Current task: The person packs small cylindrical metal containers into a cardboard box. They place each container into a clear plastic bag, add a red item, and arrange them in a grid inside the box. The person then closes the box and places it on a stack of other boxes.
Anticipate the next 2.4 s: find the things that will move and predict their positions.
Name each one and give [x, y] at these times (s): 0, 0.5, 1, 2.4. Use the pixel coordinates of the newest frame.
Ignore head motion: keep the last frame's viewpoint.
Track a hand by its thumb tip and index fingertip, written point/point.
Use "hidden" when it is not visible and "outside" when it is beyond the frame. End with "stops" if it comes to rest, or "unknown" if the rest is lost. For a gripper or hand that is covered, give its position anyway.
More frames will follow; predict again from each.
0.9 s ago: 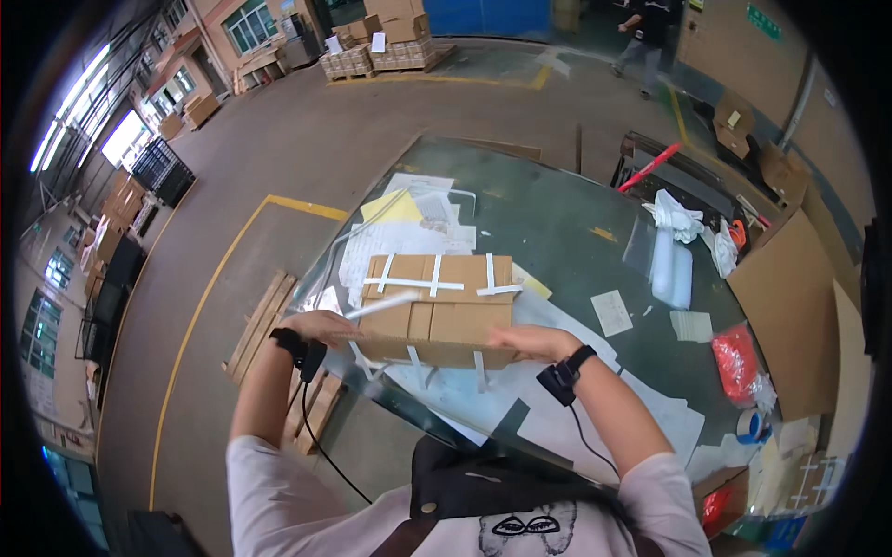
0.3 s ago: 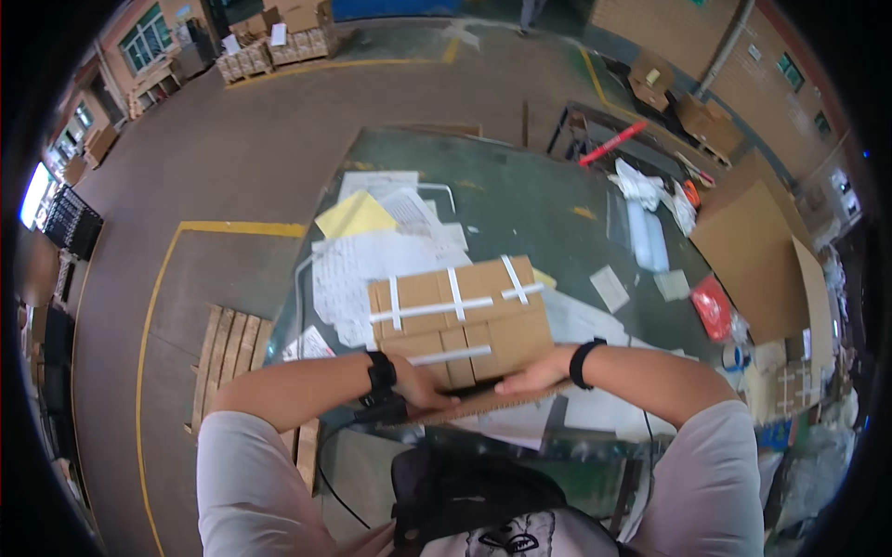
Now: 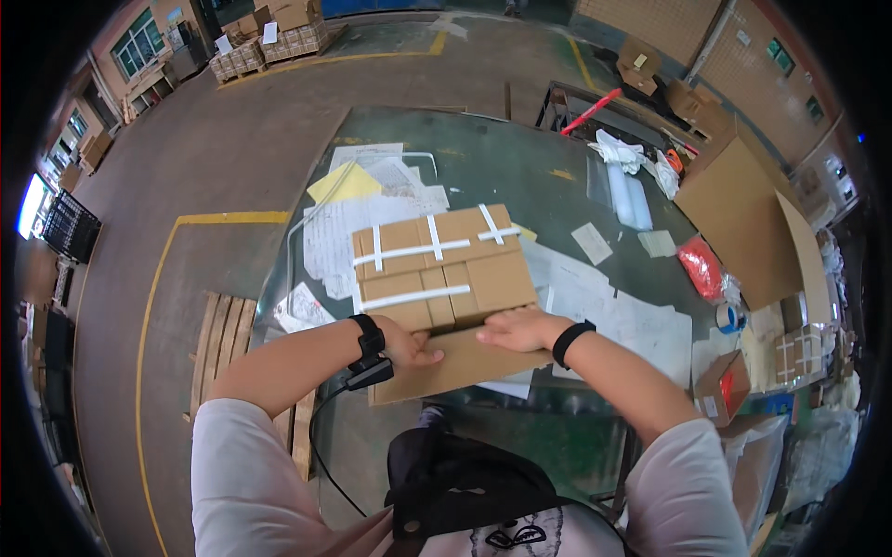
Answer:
cardboard box with white tape strips: [445, 290] [447, 317] [455, 313] [453, 300]
left hand: [441, 361]/[431, 334] [431, 381]/[421, 357] [414, 337]/[408, 285] [422, 349]/[436, 295]
right hand: [481, 340]/[491, 325] [475, 413]/[488, 381] [501, 357]/[500, 306] [513, 350]/[520, 295]

